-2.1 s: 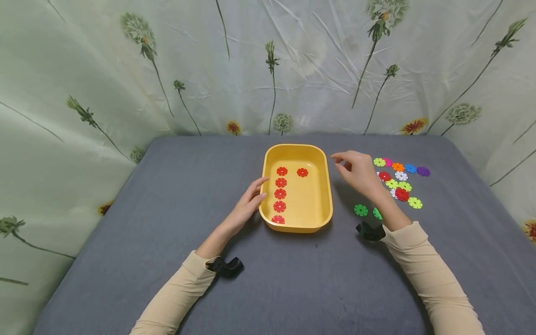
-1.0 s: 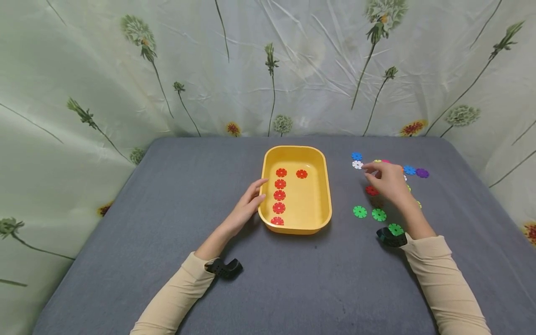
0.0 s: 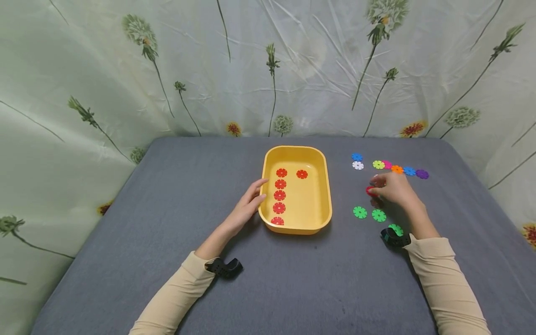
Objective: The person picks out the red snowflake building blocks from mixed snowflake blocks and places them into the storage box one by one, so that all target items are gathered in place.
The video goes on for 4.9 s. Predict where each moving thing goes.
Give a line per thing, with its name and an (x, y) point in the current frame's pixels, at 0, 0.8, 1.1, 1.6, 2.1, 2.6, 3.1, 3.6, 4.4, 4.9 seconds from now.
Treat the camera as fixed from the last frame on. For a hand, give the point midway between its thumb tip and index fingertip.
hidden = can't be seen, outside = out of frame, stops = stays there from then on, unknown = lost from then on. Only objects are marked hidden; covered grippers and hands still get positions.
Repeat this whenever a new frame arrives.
red snowflake block: (371, 191) (372, 190) (371, 190) (368, 187) (367, 184) (365, 181) (361, 179) (359, 175) (354, 170) (344, 168)
right hand: (369, 188) (372, 193) (371, 192) (368, 187) (367, 183) (366, 181) (361, 179) (361, 175) (354, 171) (344, 167)

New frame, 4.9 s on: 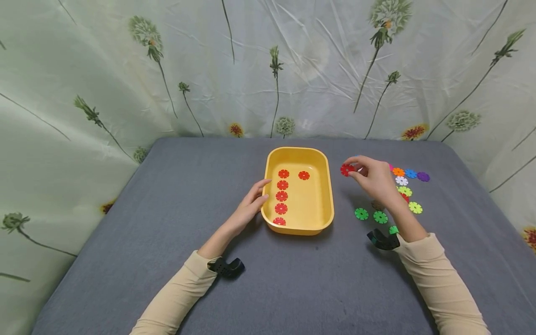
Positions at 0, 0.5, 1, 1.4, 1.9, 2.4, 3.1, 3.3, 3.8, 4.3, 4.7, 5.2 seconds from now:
red snowflake block: (347, 169) (336, 166) (326, 166) (319, 170) (313, 174) (309, 176) (305, 183) stops
right hand: (346, 169) (336, 165) (327, 164) (319, 168) (312, 171) (306, 175) (303, 181) (302, 181) (303, 181) (303, 181) (303, 179) (307, 173)

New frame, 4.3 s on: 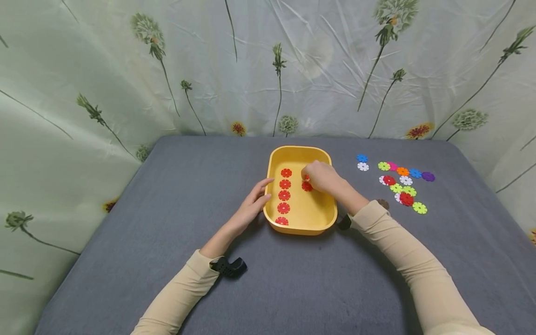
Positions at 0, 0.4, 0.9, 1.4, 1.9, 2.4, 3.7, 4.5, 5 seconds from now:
right hand: (306, 181) (306, 178) (309, 173) (315, 167) (327, 162) (341, 162) (378, 167) (387, 172) (389, 178)

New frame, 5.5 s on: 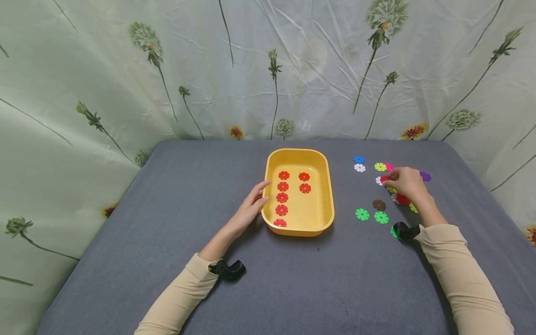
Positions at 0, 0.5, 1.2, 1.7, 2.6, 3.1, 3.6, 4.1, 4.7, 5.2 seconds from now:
red snowflake block: (385, 181) (386, 180) (384, 177) (383, 177) (376, 174) (372, 172) (362, 172) (355, 172) (344, 173) (334, 173)
right hand: (387, 181) (386, 181) (383, 179) (383, 177) (375, 174) (372, 172) (362, 170) (354, 170) (345, 171) (334, 172)

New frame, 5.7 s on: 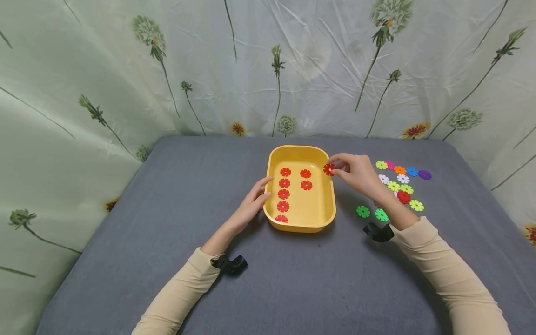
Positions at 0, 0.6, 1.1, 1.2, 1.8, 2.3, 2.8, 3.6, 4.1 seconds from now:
red snowflake block: (329, 169) (319, 173) (311, 177) (310, 178) (307, 187) (306, 192) stops
right hand: (329, 168) (318, 171) (311, 177) (309, 178) (304, 187) stops

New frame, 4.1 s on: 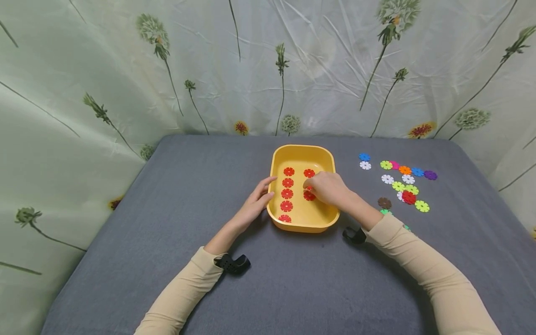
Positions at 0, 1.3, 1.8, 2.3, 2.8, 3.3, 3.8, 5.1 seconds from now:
right hand: (306, 189) (313, 177) (324, 173) (341, 174) (361, 177) (388, 178) (402, 180) (409, 196)

